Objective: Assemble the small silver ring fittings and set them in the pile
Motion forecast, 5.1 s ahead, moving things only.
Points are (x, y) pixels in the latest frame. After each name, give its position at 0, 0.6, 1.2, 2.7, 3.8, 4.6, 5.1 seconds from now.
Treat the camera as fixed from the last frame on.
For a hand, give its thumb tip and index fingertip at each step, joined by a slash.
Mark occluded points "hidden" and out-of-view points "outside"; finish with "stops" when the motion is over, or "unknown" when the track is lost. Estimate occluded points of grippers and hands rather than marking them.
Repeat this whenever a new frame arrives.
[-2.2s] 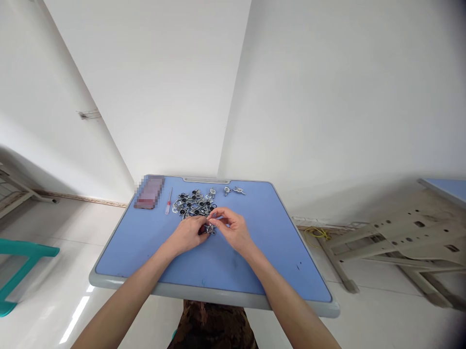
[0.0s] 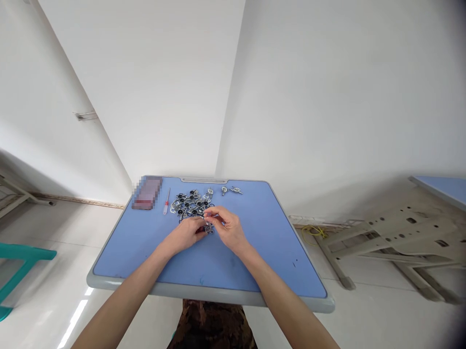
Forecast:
right hand: (210, 217)/(204, 213) (208, 218)/(203, 215) (212, 218)/(204, 211) (211, 219)/(203, 207) (214, 218)/(208, 201) stops

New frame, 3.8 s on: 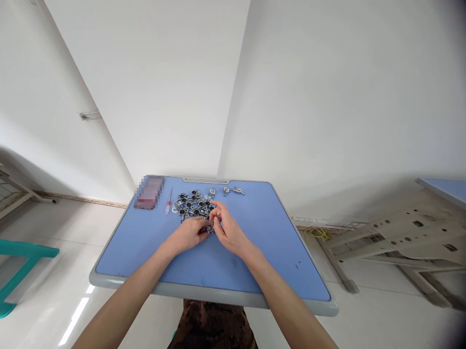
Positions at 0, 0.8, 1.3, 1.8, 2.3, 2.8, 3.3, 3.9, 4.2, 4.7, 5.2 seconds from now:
right hand: (216, 218)/(210, 202) (215, 216)/(207, 206) (215, 216)/(207, 204) (215, 219)/(203, 207) (220, 211)/(215, 202) (216, 217)/(209, 210) (216, 219)/(208, 213) (214, 218)/(206, 210) stops

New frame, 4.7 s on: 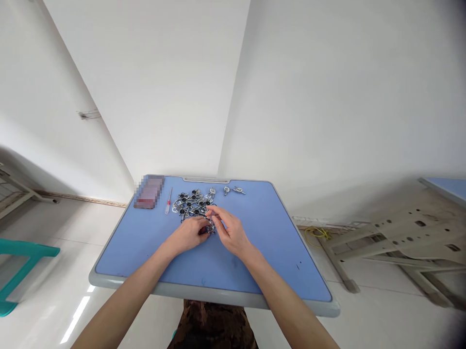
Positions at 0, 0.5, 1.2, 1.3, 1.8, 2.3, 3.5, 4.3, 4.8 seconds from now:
small red and clear screwdriver: (213, 215) (211, 216) (214, 216) (214, 216) (220, 220) (219, 223) (220, 221) (221, 224) (218, 225)
left hand: (206, 232)/(205, 234) (206, 232)/(206, 234) (206, 232)/(208, 232) (206, 232)/(212, 229) (202, 232)/(214, 223) (207, 230)/(207, 229) (202, 221)/(205, 221) (203, 224)/(209, 226) (208, 229)/(208, 229)
right hand: (216, 218)/(206, 207) (214, 219)/(205, 210) (214, 216)/(206, 215) (216, 215)/(208, 211) (218, 222)/(212, 219) (217, 226)/(213, 227) (219, 220)/(216, 223) (220, 226)/(213, 225) (215, 229)/(214, 229)

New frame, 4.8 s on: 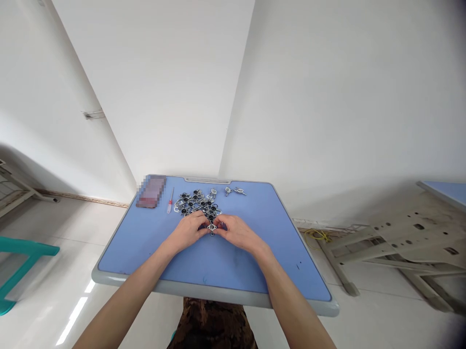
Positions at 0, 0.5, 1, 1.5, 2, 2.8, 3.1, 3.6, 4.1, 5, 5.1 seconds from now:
left hand: (210, 229)/(209, 228) (209, 224)/(209, 228) (202, 217)/(204, 222) (199, 219)/(200, 222) (207, 231)/(211, 223) (210, 234)/(210, 232) (208, 229)/(210, 229) (206, 225)/(208, 226) (209, 224)/(212, 225) (202, 220)/(209, 221) (203, 220)/(210, 221)

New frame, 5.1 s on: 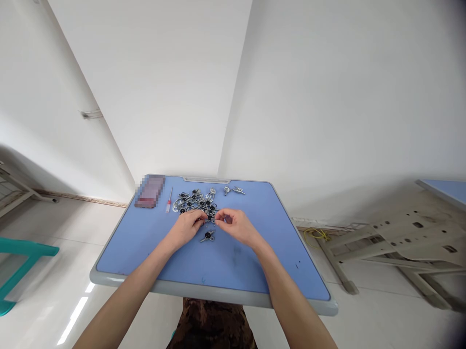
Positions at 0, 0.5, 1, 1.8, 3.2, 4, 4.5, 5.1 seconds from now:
silver ring fitting: (208, 236) (208, 236) (208, 234) (206, 228) (209, 221) stops
small red and clear screwdriver: (225, 219) (226, 220) (227, 213) (227, 219) (220, 220) (232, 213) (231, 210) (228, 213)
left hand: (202, 220)/(208, 221) (202, 224)/(208, 227) (213, 239)/(210, 231) (209, 233)/(209, 227) (203, 224)/(207, 219) (195, 208)/(192, 217) (192, 202)/(190, 211) (192, 200)/(188, 209)
right hand: (217, 221)/(216, 223) (223, 222)/(221, 225) (222, 214)/(222, 218) (223, 221)/(220, 221) (216, 224)/(215, 223) (228, 211)/(227, 214) (229, 207)/(227, 210) (212, 190)/(216, 190)

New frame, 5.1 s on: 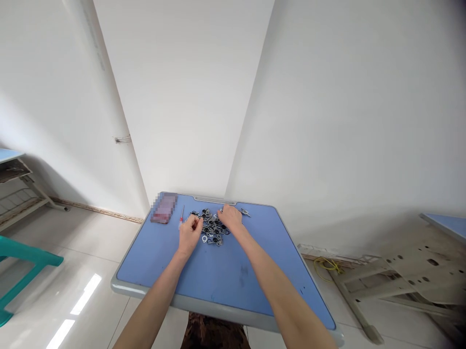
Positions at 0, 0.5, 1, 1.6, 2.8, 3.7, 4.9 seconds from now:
silver ring fitting: (220, 211) (224, 240) (222, 255) stops
small red and clear screwdriver: (234, 235) (232, 238) (229, 256) (239, 236) (231, 242) stops
left hand: (202, 220)/(198, 228) (206, 227)/(207, 227) (212, 251)/(224, 245) (225, 261)/(223, 255) (222, 256)/(221, 253) stops
right hand: (219, 211)/(222, 211) (222, 239)/(224, 240) (222, 263)/(222, 254) (238, 224)/(234, 224) (231, 235)/(231, 237) (227, 240)/(232, 243) (230, 237)/(226, 226)

